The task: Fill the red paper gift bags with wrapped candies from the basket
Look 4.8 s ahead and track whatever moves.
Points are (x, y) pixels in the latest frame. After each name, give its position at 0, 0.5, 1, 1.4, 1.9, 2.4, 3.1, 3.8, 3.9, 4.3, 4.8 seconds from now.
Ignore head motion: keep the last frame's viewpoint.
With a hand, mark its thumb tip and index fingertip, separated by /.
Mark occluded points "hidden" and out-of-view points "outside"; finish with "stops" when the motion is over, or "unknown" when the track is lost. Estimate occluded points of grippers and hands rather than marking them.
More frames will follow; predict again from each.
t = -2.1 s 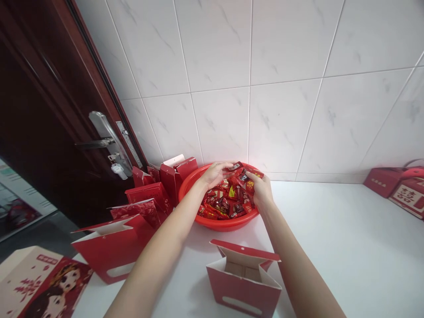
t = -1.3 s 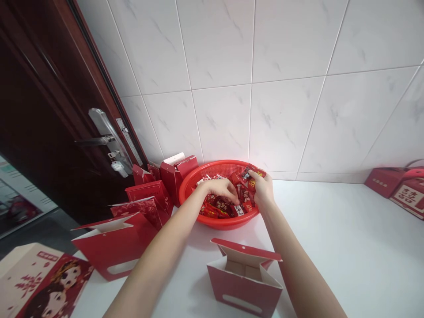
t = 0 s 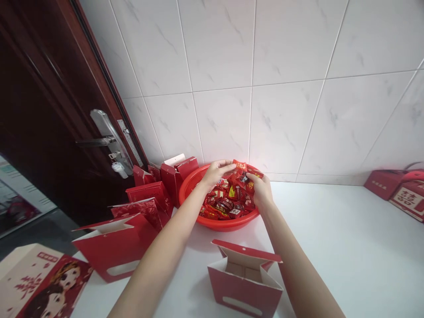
red paper gift bag with window: (245, 284) (245, 284) (245, 284) (245, 284) (245, 284) (245, 284) (247, 274) (246, 274) (243, 273) (245, 262) (244, 263)
bunch of red wrapped candies: (249, 179) (247, 180) (252, 177) (252, 176) (251, 175) (274, 186) (284, 199) (276, 203) (274, 206) (264, 207) (236, 220)
white and red wrapped candy: hidden hidden hidden hidden (234, 184) (226, 209) hidden hidden hidden hidden hidden
left hand: (239, 166)/(236, 167) (240, 174)/(232, 179) (242, 203)/(240, 202) (239, 219)/(234, 213) (238, 172)/(225, 181) (222, 188)/(209, 202) (257, 247)/(239, 249) (243, 250)/(244, 255) (237, 249)/(237, 262) (233, 243)/(241, 241) (223, 257)/(219, 239)
right hand: (245, 173)/(247, 171) (246, 165)/(245, 172) (250, 166)/(254, 170) (248, 167)/(252, 169) (247, 164)/(251, 167) (265, 175)/(263, 172) (271, 194)/(269, 188) (264, 206)/(264, 196) (262, 208)/(265, 201) (248, 210)/(254, 201) (228, 228)/(227, 222)

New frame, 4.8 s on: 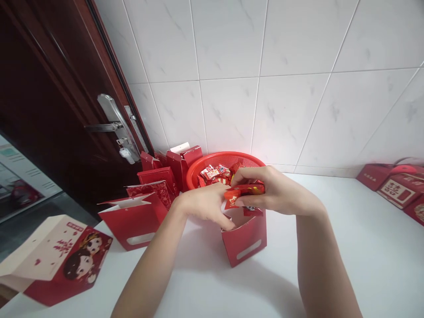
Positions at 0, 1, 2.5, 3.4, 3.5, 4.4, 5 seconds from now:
red paper gift bag with window: (244, 237) (245, 237) (240, 233) (248, 192) (247, 184) (248, 185) (246, 216)
bunch of red wrapped candies: (244, 195) (261, 184) (240, 252) (252, 213) (248, 208) (248, 210) (246, 241)
left hand: (230, 227)/(227, 213) (232, 228)/(249, 207) (234, 206)/(239, 212) (224, 164)/(225, 138) (228, 167)/(230, 149) (232, 161)/(229, 165) (237, 204)/(237, 189)
right hand: (237, 202)/(236, 196) (243, 180)/(244, 180) (241, 206)/(239, 218) (252, 157)/(258, 161) (259, 150)/(271, 159) (261, 150)/(275, 160) (257, 200)/(253, 195)

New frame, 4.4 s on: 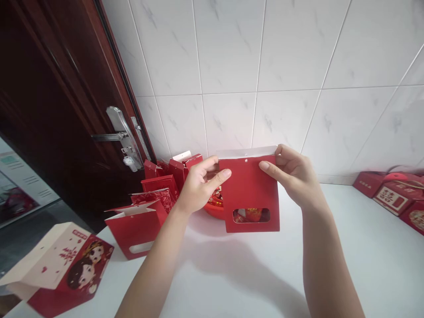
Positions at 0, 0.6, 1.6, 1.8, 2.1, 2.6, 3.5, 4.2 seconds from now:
red paper gift bag with window: (250, 193) (248, 229) (243, 237) stops
bunch of red wrapped candies: (251, 216) (250, 248) (244, 256) stops
left hand: (236, 170)/(232, 173) (240, 210)/(240, 197) (228, 217)/(228, 198) (228, 217)/(228, 200) (227, 216)/(230, 206) stops
right hand: (262, 160)/(274, 169) (259, 206)/(255, 202) (250, 213)/(247, 199) (251, 213)/(246, 199) (250, 212)/(246, 200) (250, 211)/(245, 201) (251, 210)/(243, 206) (250, 210)/(245, 210)

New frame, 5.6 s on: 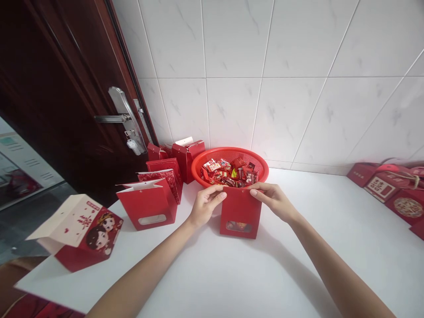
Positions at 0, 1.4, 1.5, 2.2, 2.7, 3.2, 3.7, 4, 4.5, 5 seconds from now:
red paper gift bag with window: (240, 212) (248, 222) (248, 222) (248, 224) (248, 215) (248, 214) (254, 211) (253, 217) (253, 219) (255, 225)
bunch of red wrapped candies: (239, 227) (249, 238) (250, 238) (247, 240) (249, 228) (248, 229) (253, 230) (256, 233) (256, 235) (259, 242)
left hand: (228, 193)/(227, 192) (231, 197)/(235, 193) (231, 198)/(235, 193) (233, 196)/(239, 192) (233, 197)/(237, 193) (234, 198)/(235, 201) (219, 188)/(230, 191) (220, 189)/(228, 192) stops
right hand: (250, 190)/(243, 194) (252, 187)/(249, 196) (251, 187)/(249, 196) (253, 192)/(248, 196) (254, 189)/(247, 191) (252, 194)/(247, 194) (266, 185)/(260, 188) (262, 194)/(254, 198) stops

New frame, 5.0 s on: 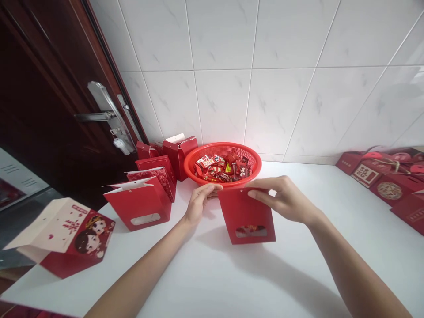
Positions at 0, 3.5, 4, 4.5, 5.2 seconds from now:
red paper gift bag with window: (248, 216) hidden (374, 207) stops
red and cream gift bag with cartoon couple: (68, 237) (68, 237) (79, 244) (144, 235) (231, 223)
left hand: (215, 184)/(221, 187) (81, 195)/(103, 180) (50, 216)/(67, 220) unknown

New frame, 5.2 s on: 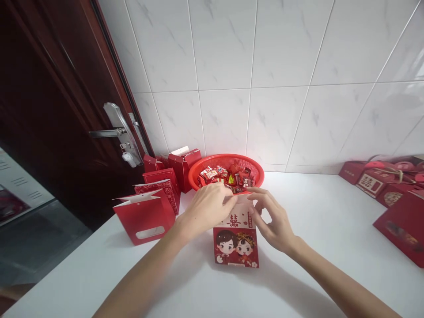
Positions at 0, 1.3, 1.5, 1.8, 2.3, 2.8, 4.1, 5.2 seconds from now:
red and cream gift bag with cartoon couple: (236, 237) (225, 226) (224, 230) (223, 230) (223, 225) (221, 229) stops
yellow wrapped candy: (231, 179) (231, 179) (231, 179) (231, 179) (231, 179) (231, 179) (228, 178) (236, 164)
left hand: (235, 195)/(228, 211) (231, 206)/(232, 205) (229, 210)/(235, 208) (228, 209)/(238, 202) (231, 196)/(237, 197) (227, 171)/(227, 171) (224, 184)/(234, 172) (225, 186)/(229, 186)
right hand: (254, 206)/(248, 203) (238, 200)/(244, 209) (249, 189)/(248, 194) (246, 197)/(242, 189) (246, 201)/(243, 185) (244, 202)/(245, 184) (241, 177)/(237, 177) (239, 167)/(240, 161)

